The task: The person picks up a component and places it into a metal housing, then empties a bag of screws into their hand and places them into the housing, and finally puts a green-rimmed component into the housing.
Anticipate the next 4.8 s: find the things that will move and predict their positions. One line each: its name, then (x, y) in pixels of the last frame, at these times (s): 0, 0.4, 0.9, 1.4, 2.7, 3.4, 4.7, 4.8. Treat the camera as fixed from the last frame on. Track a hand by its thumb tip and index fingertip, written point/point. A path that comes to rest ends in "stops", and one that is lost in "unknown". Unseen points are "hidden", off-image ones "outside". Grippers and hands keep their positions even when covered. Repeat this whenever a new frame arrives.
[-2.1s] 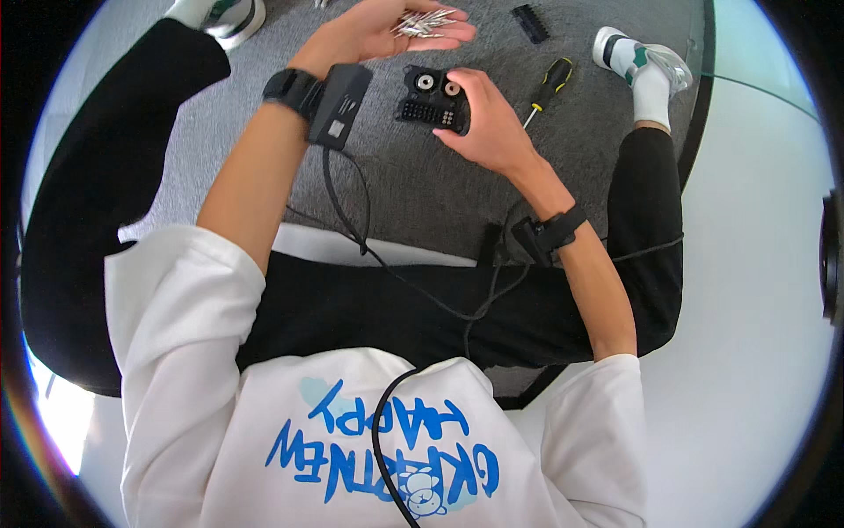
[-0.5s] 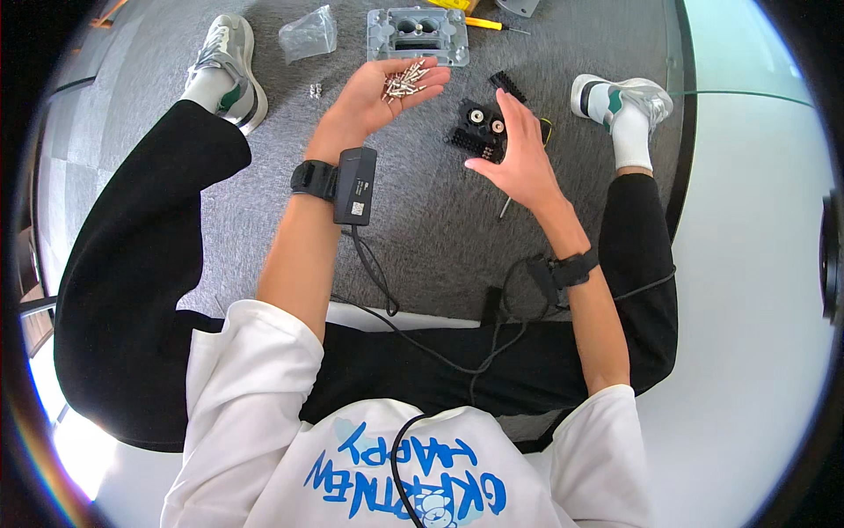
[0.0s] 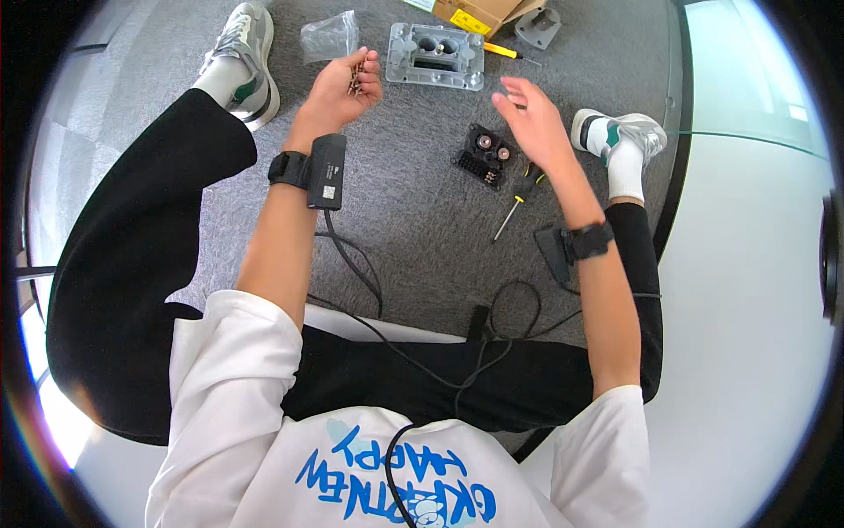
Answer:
bunch of silver metal pins: (357, 78) (350, 85) (334, 64) (311, 64) hidden hidden hidden hidden
grey housing with green seal: (435, 57) (435, 57) (433, 49) (381, 185) (394, 196) stops
left hand: (361, 49)/(369, 55) (358, 56)/(377, 59) (335, 36)/(358, 37) (314, 25)/(330, 27) (337, 21)/(348, 29) (333, 19)/(343, 26) (326, 18)/(337, 25) (322, 19)/(334, 26)
right hand: (490, 99)/(503, 79) (452, 95)/(467, 44) (449, 60)/(455, 53) (402, 148)/(407, 169) (492, 141)/(514, 133) (492, 146)/(493, 135) (473, 160)/(494, 140) (469, 168)/(486, 145)

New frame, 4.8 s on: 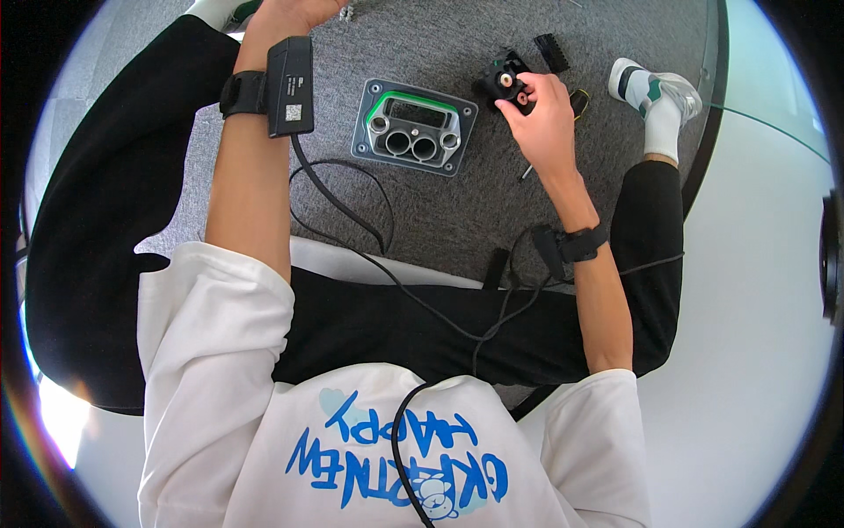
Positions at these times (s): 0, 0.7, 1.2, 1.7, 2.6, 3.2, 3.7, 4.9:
black connector block with two round contacts: (508, 83) (500, 86) (522, 87) (406, 144) (400, 142) (402, 144) (388, 145) (390, 156)
right hand: (501, 104)/(522, 81) (494, 116)/(523, 67) (510, 113)/(547, 66) (419, 169)/(441, 105) (410, 168)/(435, 103) (422, 165)/(442, 98) (411, 168)/(437, 97) (422, 167)/(446, 103)

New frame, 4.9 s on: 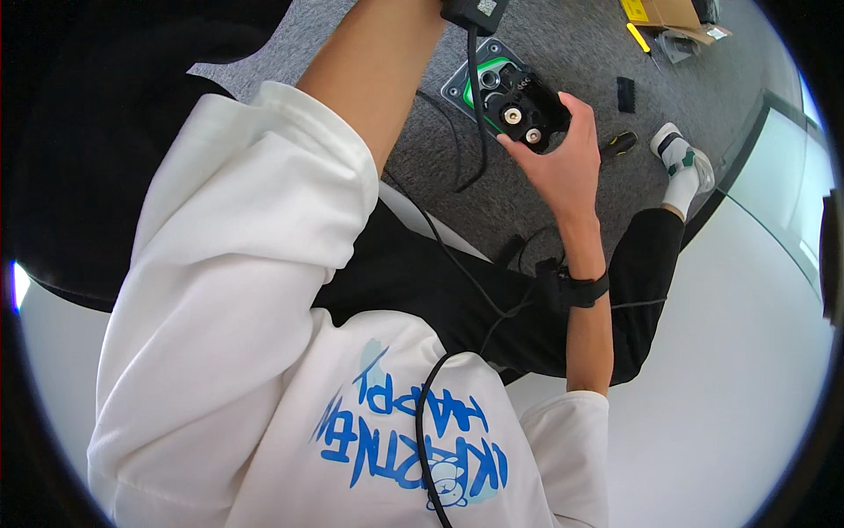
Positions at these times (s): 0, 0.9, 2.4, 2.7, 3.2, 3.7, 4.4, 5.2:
black connector block with two round contacts: (527, 111) (518, 102) (546, 93) (583, 109) (569, 101) (589, 109) (609, 133) (603, 132)
grey housing with green seal: (485, 82) (485, 82) (512, 88) (552, 103) (546, 100) (561, 107) (584, 123) (589, 129)
left hand: outside outside outside outside outside outside (556, 86)/(527, 85) (539, 40)/(513, 33)
right hand: (508, 136)/(561, 94) (503, 131)/(548, 90) (513, 108)/(568, 88) (555, 117)/(602, 112) (540, 114)/(599, 110) (565, 114)/(611, 119) (596, 126)/(616, 143) (589, 131)/(620, 146)

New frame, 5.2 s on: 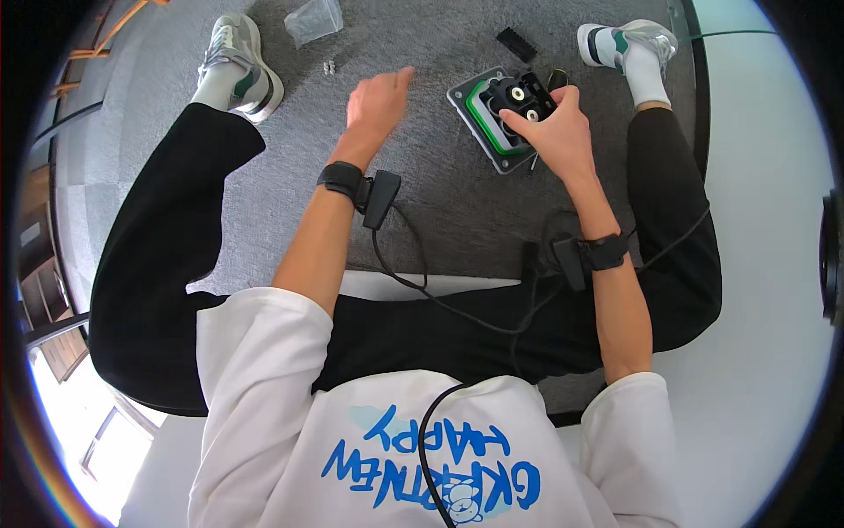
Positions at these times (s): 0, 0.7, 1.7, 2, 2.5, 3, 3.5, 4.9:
bunch of silver metal pins: hidden (379, 100) (361, 97) stops
black connector block with two round contacts: (524, 100) (510, 99) (498, 99) (506, 106) (533, 63) (591, 93) (581, 93) (515, 87)
grey housing with green seal: (491, 119) (491, 119) (487, 125) (490, 124) (512, 122) (508, 98) (485, 124) (472, 135)
left hand: (414, 77)/(401, 85) (366, 92)/(370, 86) (485, 143)/(475, 78) (490, 146)/(484, 78) (483, 141)/(486, 83) (478, 104)/(466, 84) (458, 90)/(436, 120) (476, 73)/(461, 84)
right hand: (504, 114)/(554, 96) (493, 119)/(538, 82) (485, 124)/(525, 72) (495, 131)/(532, 91) (511, 99)/(550, 46) (568, 114)/(616, 73) (559, 118)/(600, 65) (488, 110)/(535, 57)

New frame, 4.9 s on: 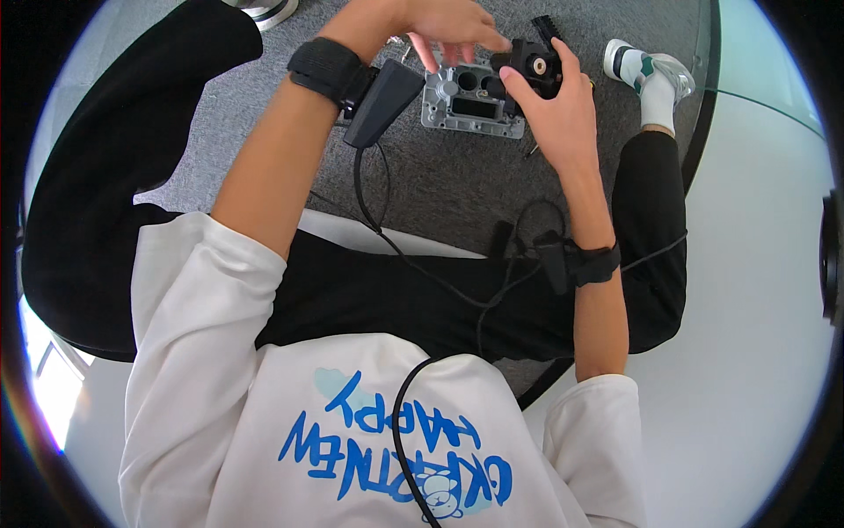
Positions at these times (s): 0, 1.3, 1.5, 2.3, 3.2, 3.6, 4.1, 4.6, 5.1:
black connector block with two round contacts: (533, 67) (481, 92) (481, 87) (478, 89) (485, 91) (478, 97) (484, 104) (512, 104) (491, 116)
grey housing with green seal: (472, 100) (472, 100) (472, 100) (472, 98) (479, 97) (478, 98) (493, 90) (527, 76) (506, 100)
left hand: (498, 42)/(477, 48) (490, 65)/(489, 64) (486, 47)/(486, 39) (454, 82)/(461, 47) (468, 67)/(451, 55) (467, 70)/(446, 59) (466, 75)/(460, 64) (478, 84)/(487, 55) (468, 85)/(473, 68)
right hand: (501, 80)/(560, 47) (499, 112)/(514, 109) (511, 107)/(523, 103) (499, 104)/(515, 82) (511, 82)/(530, 67) (508, 90)/(523, 76) (511, 106)/(524, 86) (540, 119)/(551, 88) (519, 121)/(535, 103)

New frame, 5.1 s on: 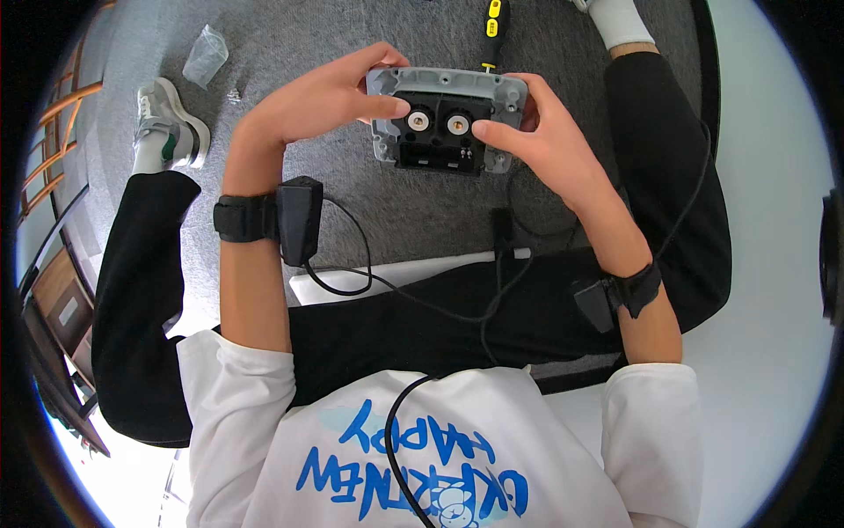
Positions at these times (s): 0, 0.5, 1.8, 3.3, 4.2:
black connector block with two round contacts: (439, 132) (434, 132) (436, 121) (427, 134) (418, 134)
grey housing with green seal: (444, 112) (435, 126) (429, 125) (395, 134) (385, 137)
left hand: (396, 109)/(404, 75) (402, 107)/(398, 89) (420, 113)/(401, 80) (382, 7)/outside (355, 31)/outside
right hand: (471, 132)/(497, 85) (460, 122)/(483, 75) (454, 102)/(457, 72) (446, 162)/(417, 104) (439, 158)/(421, 99)

